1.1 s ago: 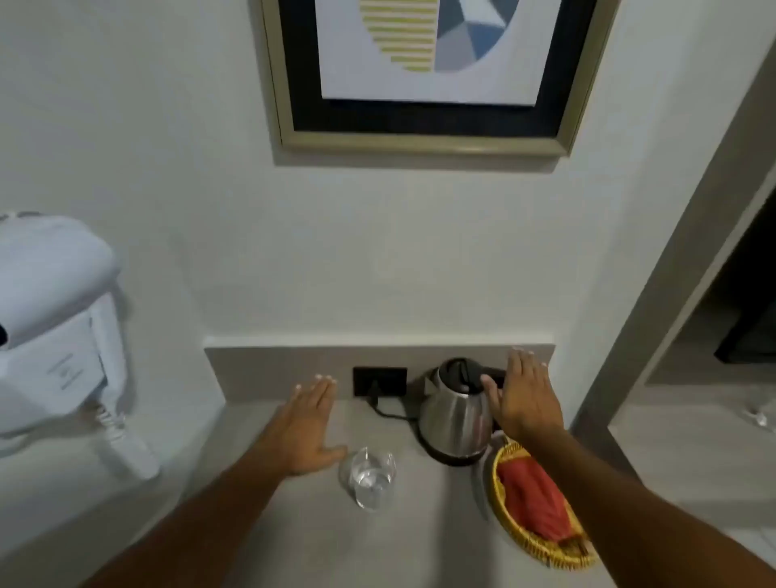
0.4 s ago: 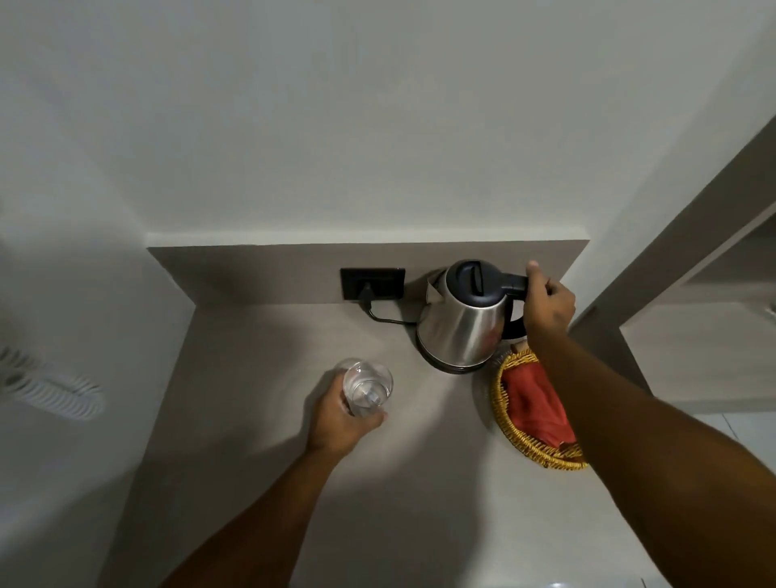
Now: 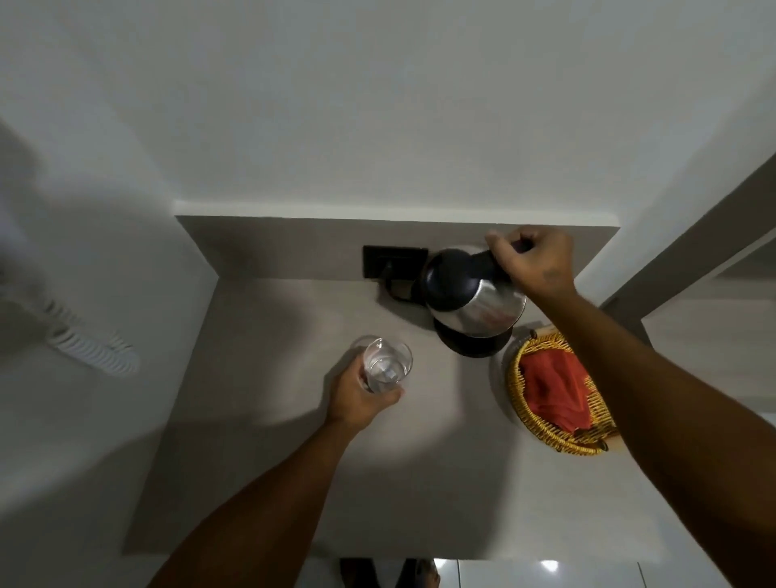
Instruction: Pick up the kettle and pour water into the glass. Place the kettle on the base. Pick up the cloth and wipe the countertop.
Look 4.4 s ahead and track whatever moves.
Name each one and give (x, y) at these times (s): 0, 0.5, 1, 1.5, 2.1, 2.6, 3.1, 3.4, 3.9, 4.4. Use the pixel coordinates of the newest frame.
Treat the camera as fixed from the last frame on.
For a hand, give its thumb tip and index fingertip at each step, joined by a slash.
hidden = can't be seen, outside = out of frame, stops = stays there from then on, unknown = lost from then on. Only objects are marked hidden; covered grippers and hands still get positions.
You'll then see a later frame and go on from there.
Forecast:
steel electric kettle with black handle: (473, 291) (440, 300) (436, 280) (442, 266) (443, 269) (446, 275) (455, 314) (476, 298) (489, 295) (490, 296)
right hand: (490, 232)/(498, 253) (393, 294)/(426, 293) (377, 300)/(410, 287) (380, 283)/(418, 273) (380, 285)/(420, 275) (383, 285)/(422, 278) (455, 257)/(472, 274) (529, 245)/(530, 265) (553, 251)/(549, 271) (566, 320)/(580, 318)

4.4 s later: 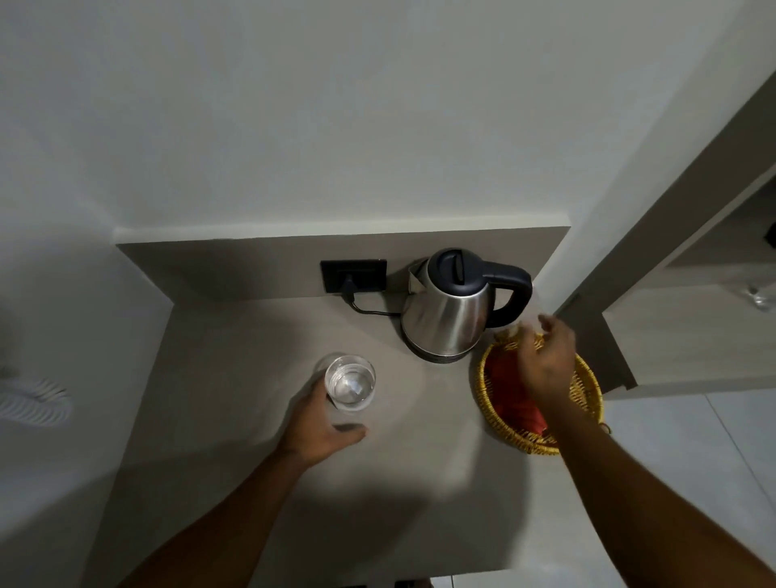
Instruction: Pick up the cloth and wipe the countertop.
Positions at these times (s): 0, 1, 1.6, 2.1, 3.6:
clear drinking glass: (349, 383) (349, 383) (317, 369) (294, 378) (345, 393)
red cloth: (510, 390) (411, 398) (331, 435) (372, 436) (519, 366)
left hand: (368, 429)/(344, 371) (354, 423)/(319, 359) (345, 390)/(320, 354) (322, 401)/(295, 361) (363, 437)/(331, 372)
right hand: (524, 322)/(538, 318) (392, 414)/(410, 383) (313, 459)/(321, 422) (356, 470)/(359, 431) (495, 372)/(514, 356)

